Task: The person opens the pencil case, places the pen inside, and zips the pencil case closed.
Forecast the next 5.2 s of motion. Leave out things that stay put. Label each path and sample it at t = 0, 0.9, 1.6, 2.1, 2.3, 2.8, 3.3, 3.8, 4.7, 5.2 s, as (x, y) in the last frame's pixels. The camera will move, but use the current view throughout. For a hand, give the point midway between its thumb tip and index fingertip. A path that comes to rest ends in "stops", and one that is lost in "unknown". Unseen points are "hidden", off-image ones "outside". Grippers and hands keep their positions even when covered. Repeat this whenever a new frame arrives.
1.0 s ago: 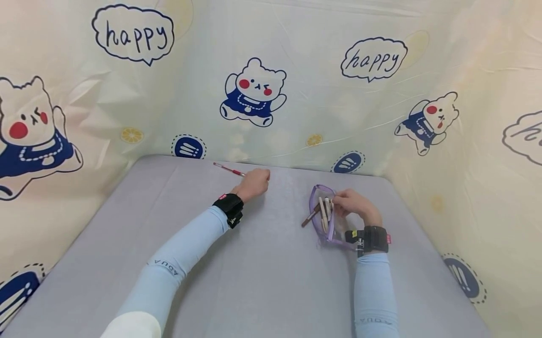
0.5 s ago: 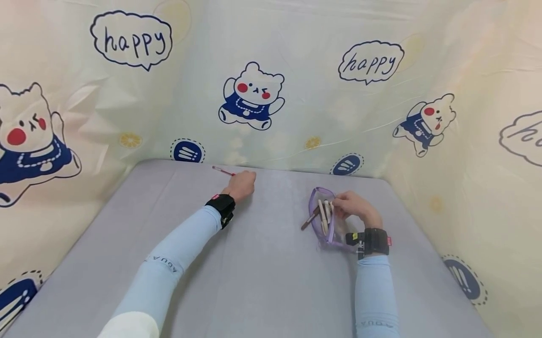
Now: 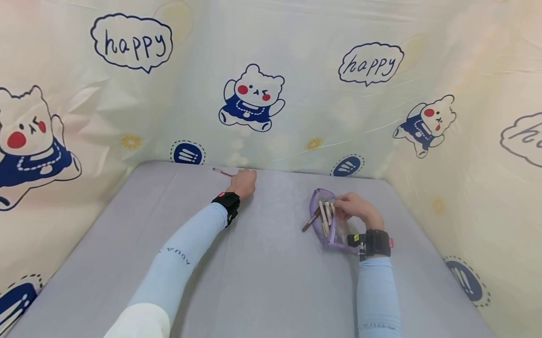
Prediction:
red pen: (232, 176) (229, 184) (251, 196) (268, 205) (276, 207) (297, 209) (311, 215) (323, 218) hidden hidden
left hand: (245, 180) (242, 184) (247, 186) (267, 191) (272, 191) (290, 194) (304, 200) (315, 202) (310, 208) (303, 221)

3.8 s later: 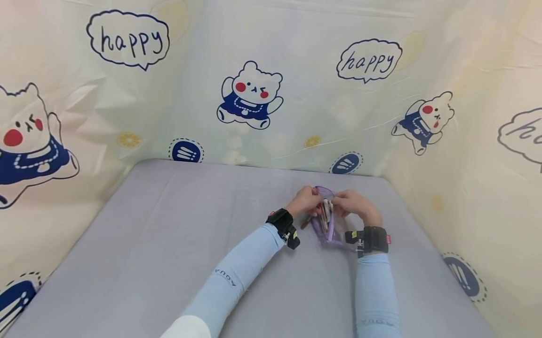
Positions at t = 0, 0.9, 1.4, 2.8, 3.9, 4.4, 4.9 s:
brown pen: (307, 221) (307, 221) (306, 223) (321, 219) (316, 211) stops
left hand: (313, 200) (309, 206) (302, 219) (311, 221) (311, 245) stops
right hand: (328, 206) (327, 205) (325, 206) (326, 206) (325, 206) (320, 222) (323, 246)

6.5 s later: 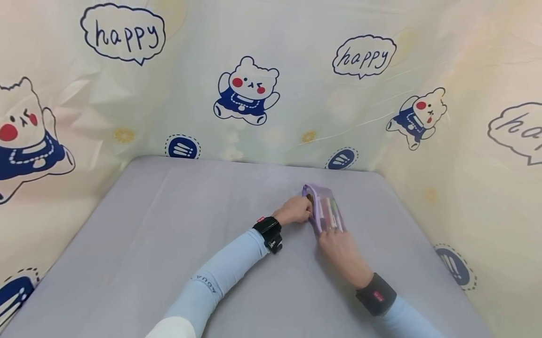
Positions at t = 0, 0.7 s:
left hand: (302, 217) (291, 196)

